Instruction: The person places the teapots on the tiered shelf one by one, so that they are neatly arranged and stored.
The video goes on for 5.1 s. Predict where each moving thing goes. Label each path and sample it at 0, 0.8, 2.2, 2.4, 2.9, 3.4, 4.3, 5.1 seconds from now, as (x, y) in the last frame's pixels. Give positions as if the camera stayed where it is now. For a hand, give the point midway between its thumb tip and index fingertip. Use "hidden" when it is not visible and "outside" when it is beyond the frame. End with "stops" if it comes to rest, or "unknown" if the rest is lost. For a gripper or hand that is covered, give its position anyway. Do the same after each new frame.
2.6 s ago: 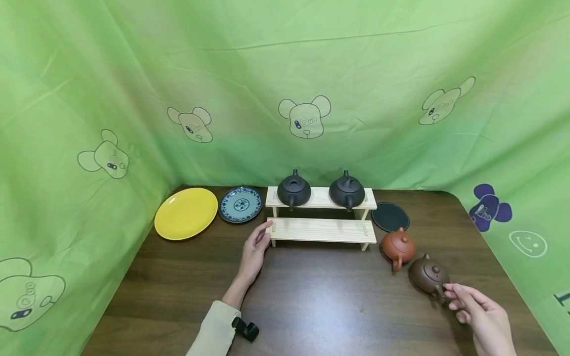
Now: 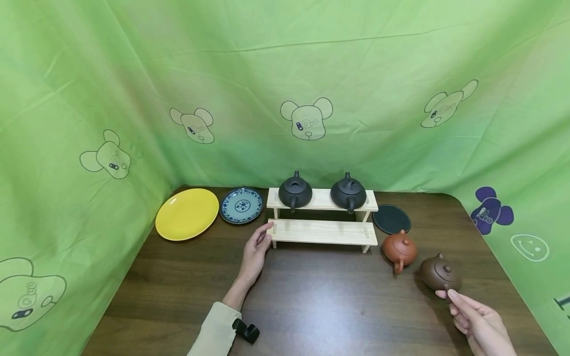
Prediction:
brown clay teapot: (439, 274) (444, 266) (375, 253) (366, 252) (351, 247) (333, 245) (312, 237) (303, 226)
right hand: (452, 296) (456, 290) (386, 279) (377, 277) (358, 270) (339, 267) (316, 256) (303, 242)

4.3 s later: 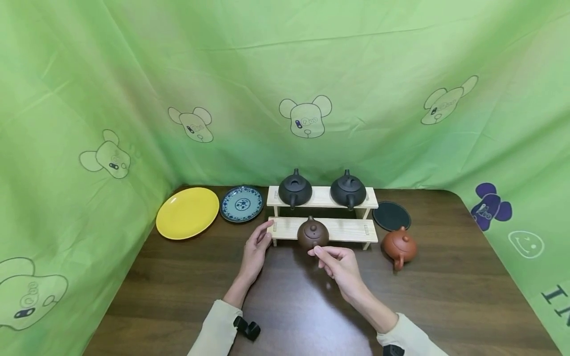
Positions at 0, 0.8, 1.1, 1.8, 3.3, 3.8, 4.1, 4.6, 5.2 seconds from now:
brown clay teapot: (313, 235) (303, 224) (301, 222) stops
right hand: (317, 254) (303, 240) (301, 237) (300, 234) (309, 242) (319, 251) (329, 254) (353, 261) (382, 268)

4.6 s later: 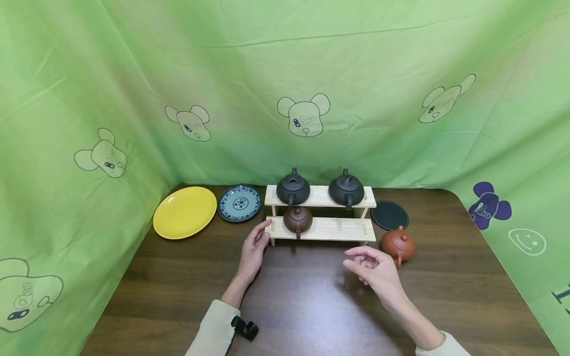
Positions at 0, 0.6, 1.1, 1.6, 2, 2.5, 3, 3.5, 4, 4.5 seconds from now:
orange-red clay teapot: (397, 244) (397, 244) (397, 244) (397, 244) (397, 244) (397, 244) (398, 244) (406, 241) (396, 241) (376, 238)
right hand: (351, 261) (380, 268) (402, 270) (407, 269) (401, 266) (397, 261) (399, 262) (407, 260) (398, 262) (380, 262)

